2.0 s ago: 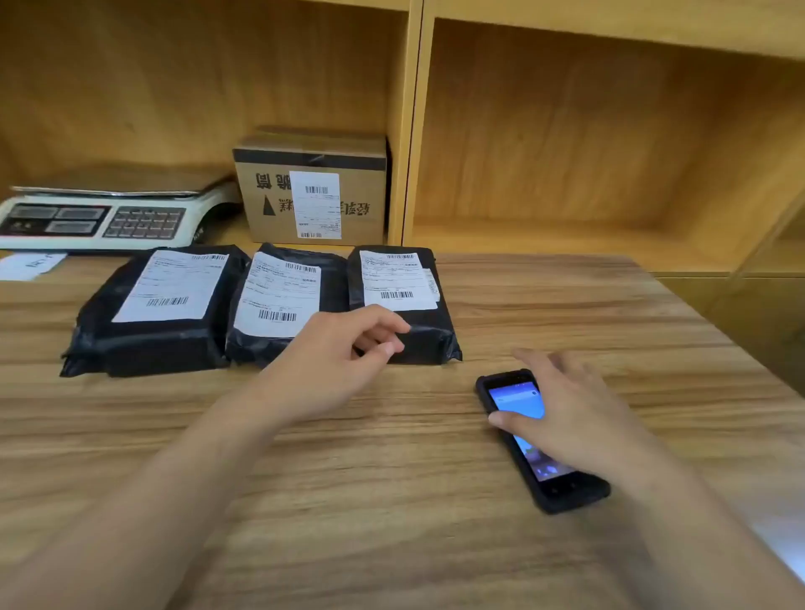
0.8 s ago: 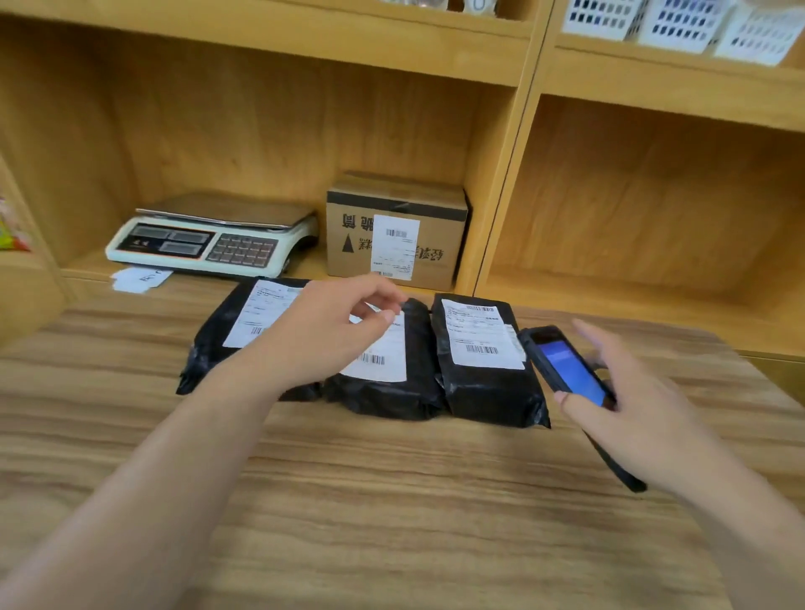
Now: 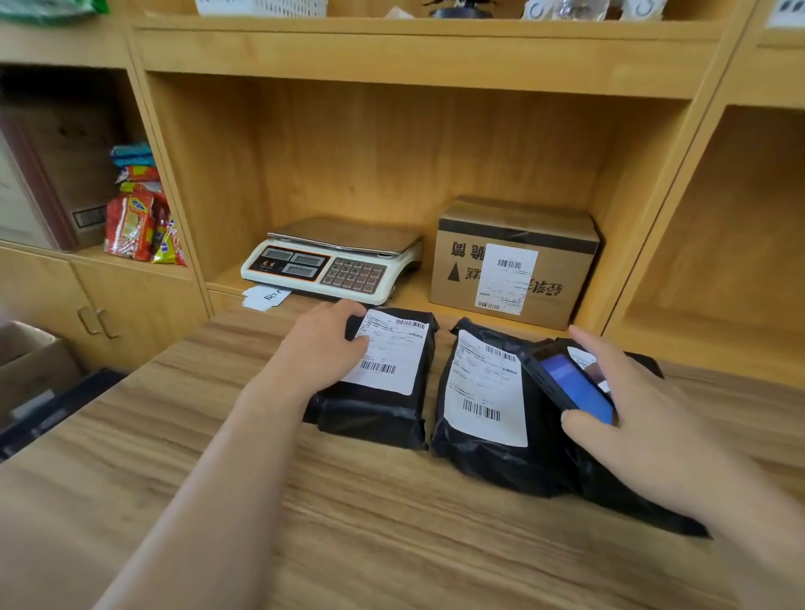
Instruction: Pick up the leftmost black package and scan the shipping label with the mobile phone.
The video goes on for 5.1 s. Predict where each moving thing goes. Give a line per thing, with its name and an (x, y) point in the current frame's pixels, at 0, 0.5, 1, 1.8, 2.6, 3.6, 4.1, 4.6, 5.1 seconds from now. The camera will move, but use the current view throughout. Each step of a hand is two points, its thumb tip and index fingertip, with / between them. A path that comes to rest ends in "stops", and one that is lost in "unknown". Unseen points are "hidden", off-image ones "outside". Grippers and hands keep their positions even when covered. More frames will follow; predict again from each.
black mobile phone: (584, 396) (581, 405) (574, 408) (579, 404) (516, 443) (532, 438) (564, 414) (590, 406) (597, 405)
black package with shipping label: (377, 375) (380, 375) (385, 376) (404, 290) (409, 242) (411, 256) (395, 319) (381, 369) (374, 373)
left hand: (365, 336)/(363, 310) (362, 342)/(351, 362) (370, 349)/(348, 364) (369, 282)/(350, 300) (358, 257)/(345, 274) (362, 265)/(351, 278) (349, 293)/(337, 305) (347, 334)/(331, 342) (344, 342)/(326, 342)
right hand: (563, 413)/(568, 324) (562, 423)/(563, 324) (555, 431)/(558, 325) (557, 426)/(568, 314) (482, 455)/(496, 359) (502, 458)/(507, 357) (531, 433)/(545, 333) (559, 423)/(573, 332) (565, 423)/(581, 330)

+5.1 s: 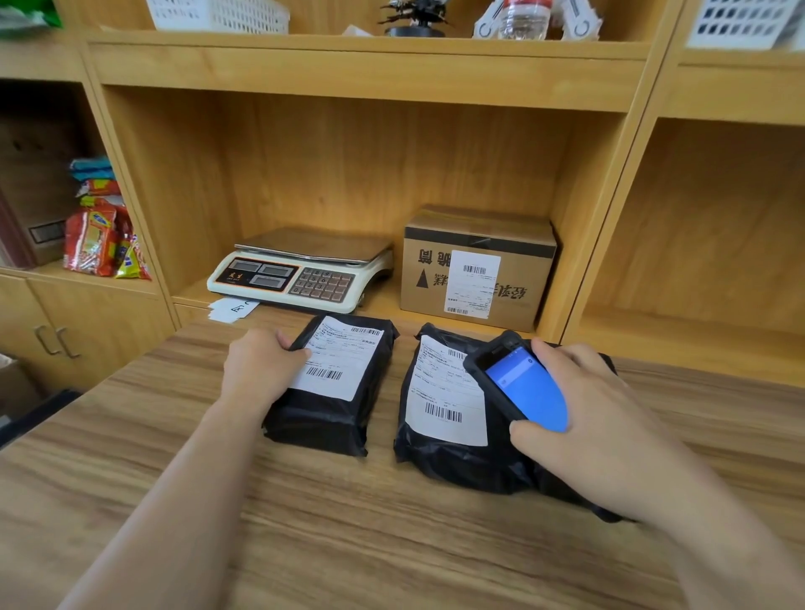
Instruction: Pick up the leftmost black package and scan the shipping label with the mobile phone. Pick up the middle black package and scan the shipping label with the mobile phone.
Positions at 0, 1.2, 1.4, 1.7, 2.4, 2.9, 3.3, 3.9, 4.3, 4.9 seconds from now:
black mobile phone: (536, 400) (592, 391) (606, 386) (599, 388) (599, 388) (599, 389) (592, 387) (568, 404) (562, 413) (562, 414)
black package with shipping label: (332, 380) (291, 379) stops
black package with shipping label: (455, 405) (455, 405) (455, 405) (457, 404) (452, 401) (453, 354) (444, 307) (420, 278) stops
left hand: (307, 351)/(289, 352) (442, 364)/(424, 310) (428, 354)/(413, 333) (440, 375)/(421, 385) (430, 375)/(426, 380) (429, 344)/(415, 351) (414, 305)/(401, 319) (389, 280)/(378, 291) (390, 280)/(377, 300) (391, 280)/(379, 292)
right hand: (509, 419)/(526, 329) (566, 412)/(581, 327) (582, 409)/(591, 343) (577, 407)/(586, 326) (576, 407)/(584, 324) (574, 407)/(583, 323) (566, 406)/(577, 317) (541, 428)/(541, 363) (537, 441)/(529, 357) (538, 441)/(533, 352)

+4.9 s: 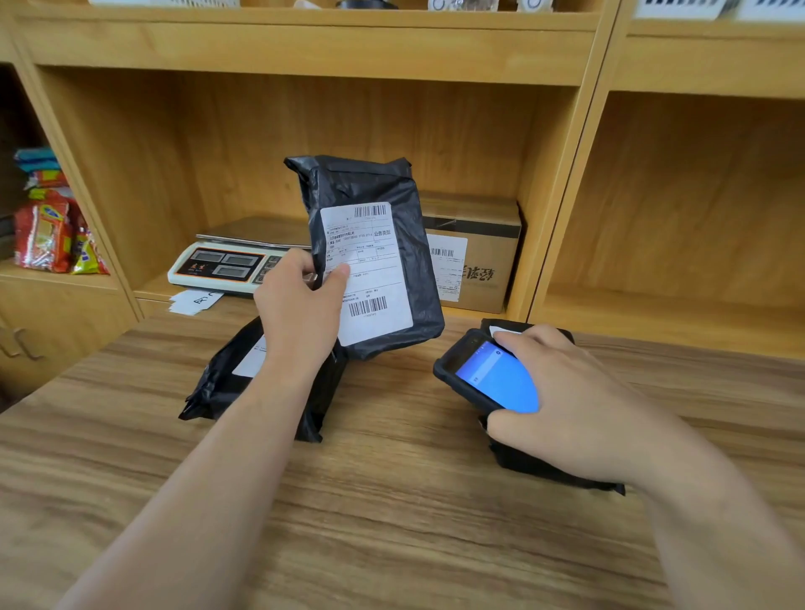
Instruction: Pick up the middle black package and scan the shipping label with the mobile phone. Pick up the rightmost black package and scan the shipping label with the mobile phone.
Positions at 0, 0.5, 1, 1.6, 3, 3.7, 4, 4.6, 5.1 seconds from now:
black mobile phone: (508, 386) (524, 369) (545, 350) (546, 351) (624, 341) (622, 341) (631, 340) (632, 331) (615, 343)
black package with shipping label: (371, 258) (388, 287) (403, 340) (399, 374) (429, 392) stops
black package with shipping label: (541, 447) (541, 447) (541, 447) (541, 447) (541, 447) (594, 402) (592, 395) (601, 297) (548, 253)
left hand: (342, 261)/(332, 274) (352, 283)/(343, 294) (363, 323)/(354, 323) (372, 349)/(361, 322) (474, 345)/(492, 330) (502, 381)/(505, 360) (495, 371)/(499, 347) (466, 305)/(468, 262) (427, 273)/(428, 230)
right hand: (482, 413)/(483, 327) (493, 397)/(492, 321) (521, 373)/(521, 302) (526, 380)/(523, 297) (599, 353)/(599, 313) (593, 352)/(587, 305) (606, 349)/(596, 317) (606, 340)/(612, 317) (587, 353)/(595, 330)

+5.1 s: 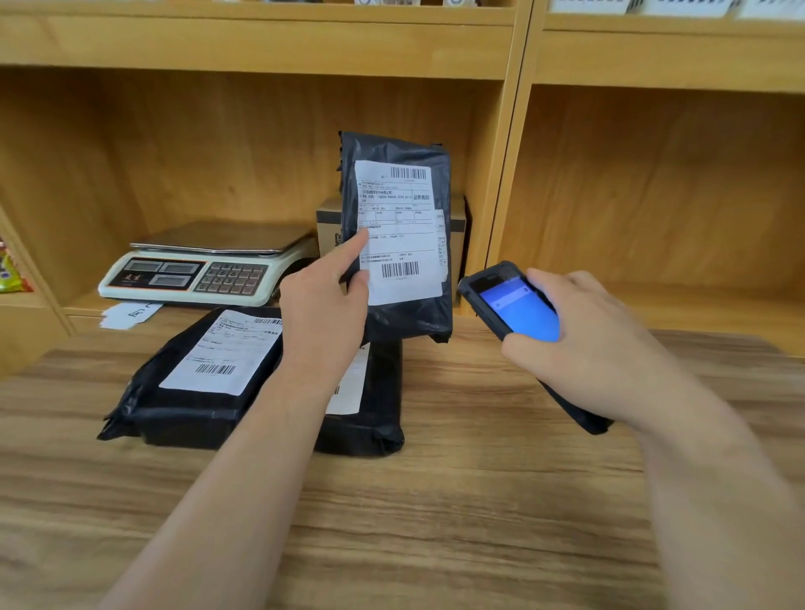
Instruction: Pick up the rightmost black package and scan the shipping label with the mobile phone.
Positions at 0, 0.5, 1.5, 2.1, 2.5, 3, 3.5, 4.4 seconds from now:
black mobile phone: (532, 328) (520, 350) (518, 352) (522, 349) (535, 329) stops
black package with shipping label: (398, 238) (389, 240) (387, 240) (388, 258) (426, 306) (460, 356) (477, 382) (473, 386)
left hand: (357, 270)/(356, 226) (353, 269)/(349, 226) (352, 268)/(348, 226) (354, 273)/(347, 235) (380, 309)/(380, 281) (410, 345)/(415, 321) (425, 365)/(433, 342) (431, 328)/(433, 300)
right hand: (505, 339)/(515, 316) (493, 369)/(506, 346) (490, 369)/(497, 339) (492, 370)/(498, 319) (505, 343)/(519, 271) (508, 343)/(534, 249) (508, 347)/(531, 256) (514, 348)/(529, 243)

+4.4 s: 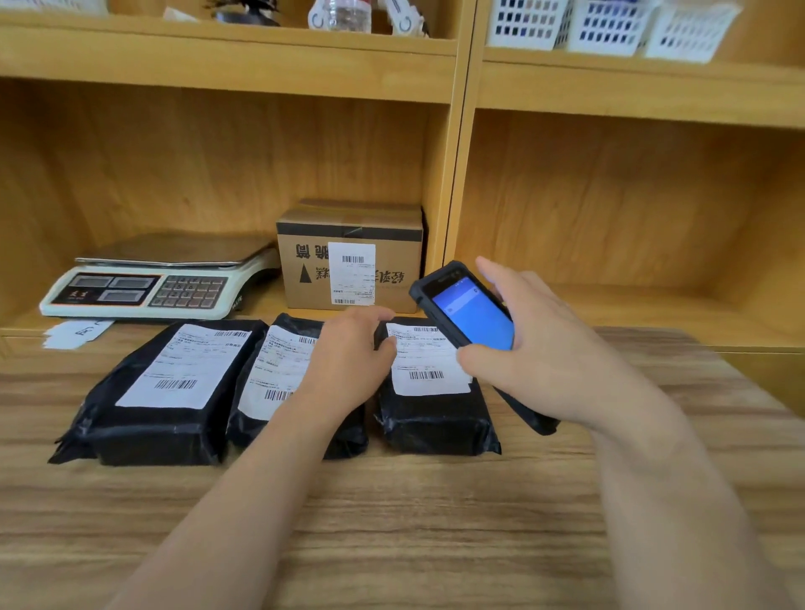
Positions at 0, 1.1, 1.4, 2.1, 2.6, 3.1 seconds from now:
black mobile phone: (483, 332) (574, 539) (577, 554) stops
left hand: (390, 333)/(391, 307) (361, 427)/(362, 357) (353, 451)/(350, 374) (352, 454)/(352, 386) (341, 463)/(345, 393) (333, 457)/(363, 446)
right hand: (459, 348)/(471, 255) (545, 552)/(573, 423) (549, 565)/(583, 453) (544, 554)/(594, 465) (547, 552)/(587, 471) (540, 518)/(586, 447)

